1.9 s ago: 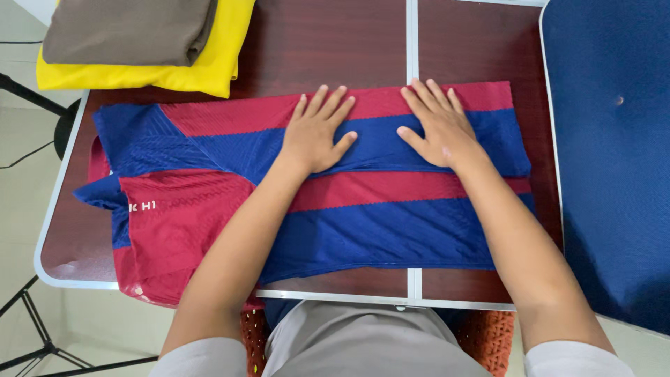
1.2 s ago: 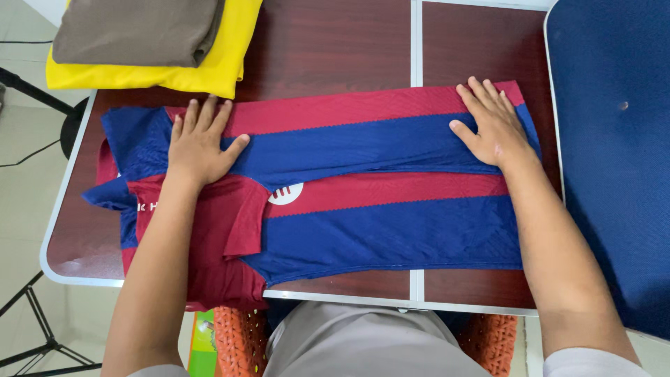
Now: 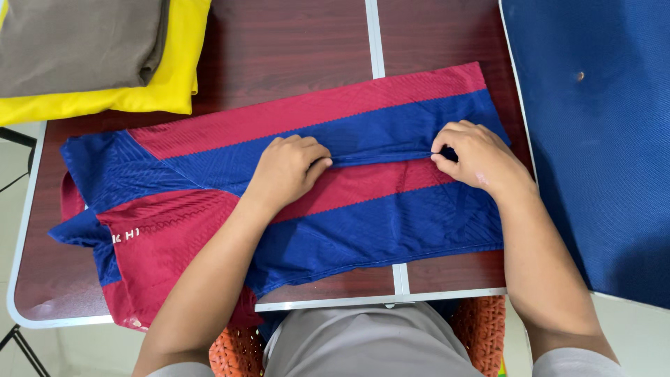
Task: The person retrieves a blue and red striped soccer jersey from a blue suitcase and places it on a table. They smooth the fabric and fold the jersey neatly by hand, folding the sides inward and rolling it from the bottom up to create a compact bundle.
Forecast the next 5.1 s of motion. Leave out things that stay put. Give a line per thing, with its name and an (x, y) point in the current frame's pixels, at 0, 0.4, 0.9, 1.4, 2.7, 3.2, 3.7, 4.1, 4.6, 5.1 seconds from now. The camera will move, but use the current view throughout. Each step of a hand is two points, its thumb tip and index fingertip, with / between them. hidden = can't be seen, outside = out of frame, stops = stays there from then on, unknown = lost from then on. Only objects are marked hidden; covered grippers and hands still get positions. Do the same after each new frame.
left hand: (328, 163)/(323, 161) (329, 179)/(325, 163) (323, 165)/(332, 163) (332, 195)/(333, 186) (336, 191)/(333, 177) (357, 143)/(347, 109) (291, 159)/(268, 112) (175, 161)/(145, 126) (258, 157)/(237, 118) (107, 134)/(84, 118)
right hand: (436, 159)/(437, 152) (435, 148)/(431, 144) (455, 139)/(453, 138) (463, 170)/(461, 156) (469, 153)/(470, 146) (370, 126)/(374, 91) (422, 121)/(427, 81) (440, 110)/(446, 77) (332, 145)/(333, 101) (390, 123)/(396, 82)

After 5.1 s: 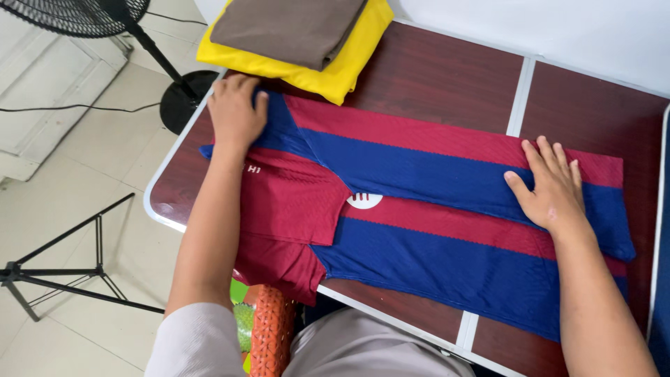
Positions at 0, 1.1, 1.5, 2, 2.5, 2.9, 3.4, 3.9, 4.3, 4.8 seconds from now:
left hand: (265, 98)/(255, 81) (244, 89)/(232, 84) (384, 157)/(385, 122) (325, 138)/(320, 102) (355, 154)/(348, 119) (429, 166)/(442, 135) (359, 152)/(356, 112) (318, 127)/(301, 104) (396, 165)/(391, 124) (316, 133)/(294, 99)
right hand: (507, 176)/(528, 140) (511, 173)/(539, 140) (424, 168)/(441, 131) (511, 176)/(534, 141) (512, 174)/(548, 140) (440, 176)/(458, 137) (530, 178)/(551, 144) (549, 169)/(568, 144) (478, 189)/(490, 155) (537, 193)/(575, 159)

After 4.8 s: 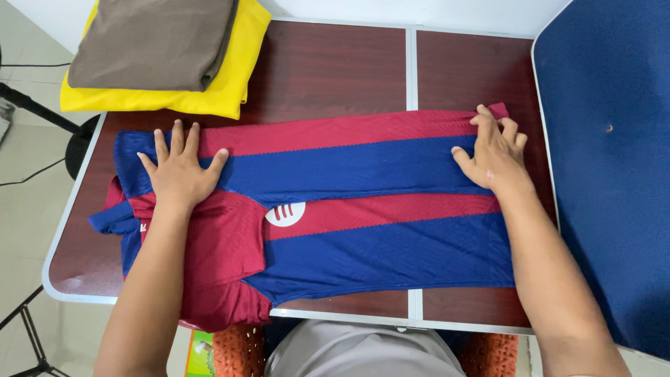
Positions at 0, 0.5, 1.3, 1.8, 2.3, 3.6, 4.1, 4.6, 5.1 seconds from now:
blue and red striped soccer jersey: (318, 209) (313, 208) (320, 210) (318, 202) (312, 202) (316, 205) (309, 195) (312, 200) (308, 201)
left hand: (227, 154)/(194, 124) (212, 154)/(177, 123) (315, 169)/(303, 128) (250, 169)/(232, 130) (194, 156)/(168, 124) (222, 190)/(188, 155) (410, 180)/(407, 167) (414, 171)/(418, 161) (419, 182)/(417, 169)
right hand: (452, 155)/(474, 116) (409, 162)/(422, 114) (357, 166)/(365, 123) (394, 155)/(401, 113) (428, 129)/(436, 91) (461, 167)/(472, 135) (487, 180)/(487, 165) (488, 172)/(489, 158) (465, 184)/(465, 173)

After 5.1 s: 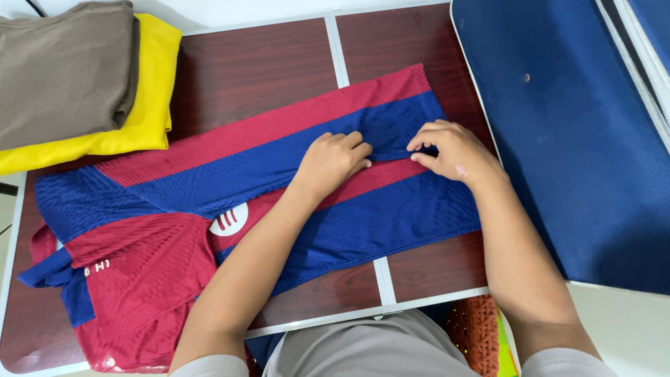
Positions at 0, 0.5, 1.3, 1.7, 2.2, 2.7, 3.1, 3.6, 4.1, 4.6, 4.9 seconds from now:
blue and red striped soccer jersey: (264, 206) (270, 202) (269, 212) (283, 208) (293, 209) (273, 213) (273, 211) (264, 216) (252, 225) (237, 227) (232, 216)
left hand: (370, 166)/(365, 153) (377, 151)/(373, 145) (345, 215)/(348, 193) (150, 187)/(120, 166) (33, 247)/(4, 228) (151, 364)/(142, 353) outside/(169, 368) outside outside/(105, 332) (134, 323)/(100, 281) (82, 269)/(79, 260)
right hand: (415, 159)/(413, 148) (411, 155)/(411, 143) (426, 151)/(426, 143) (367, 140)/(366, 102) (356, 146)/(355, 105) (247, 351)/(211, 356) (241, 358)/(225, 353) (223, 368)/(212, 366) (192, 363)/(179, 333) (169, 324)/(164, 303) (167, 249)/(173, 241)

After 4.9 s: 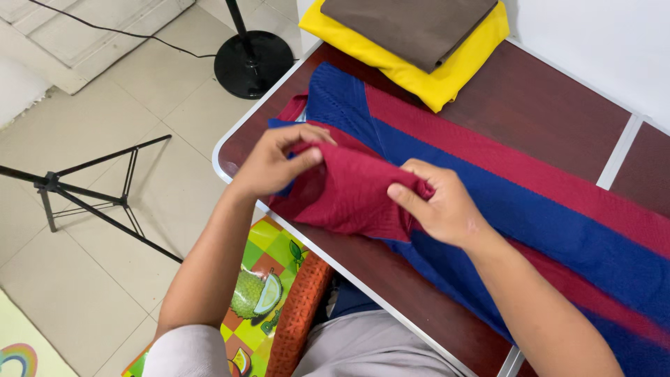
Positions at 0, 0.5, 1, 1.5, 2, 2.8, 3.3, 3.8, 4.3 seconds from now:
blue and red striped soccer jersey: (459, 206) (456, 186) (461, 189) (460, 188) (455, 181) (463, 185) (459, 183) (453, 181) (458, 175)
left hand: (325, 151)/(327, 143) (356, 70)/(345, 65) (359, 74)/(344, 56) (436, 171)/(441, 157) (445, 188)/(437, 175) (378, 163)/(378, 118) (391, 165)/(397, 135) (464, 180)/(456, 171) (461, 191)/(455, 170)
right hand: (390, 188)/(393, 185) (412, 109)/(428, 98) (417, 110)/(441, 103) (553, 322)/(592, 303) outside (586, 271)/(610, 239) (627, 262)/(634, 241) (659, 251)/(665, 250) (534, 246)/(542, 215)

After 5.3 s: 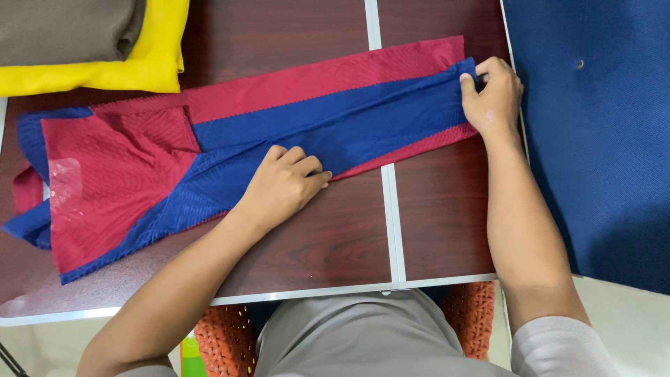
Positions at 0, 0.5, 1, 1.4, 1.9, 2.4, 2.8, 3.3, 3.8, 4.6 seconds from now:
blue and red striped soccer jersey: (264, 138) (267, 137) (266, 137) (267, 135) (268, 136) (267, 137) (266, 136) (270, 138) (277, 143) (284, 155)
left hand: (325, 187)/(327, 178) (311, 171)/(307, 159) (283, 140)/(274, 139) (281, 131)/(274, 133) (279, 126)/(269, 128) (302, 153)/(299, 133) (319, 192)/(320, 147) (320, 186)/(318, 142) (302, 205)/(302, 160) (155, 248)/(118, 219)
right hand: (464, 75)/(475, 75) (465, 78)/(485, 60) (458, 79)/(472, 66) (453, 81)/(456, 74) (472, 67)/(483, 48) (394, 113)/(391, 91) (384, 143)/(383, 97) (408, 122)/(419, 79) (391, 139)/(390, 98) (430, 146)/(440, 104)

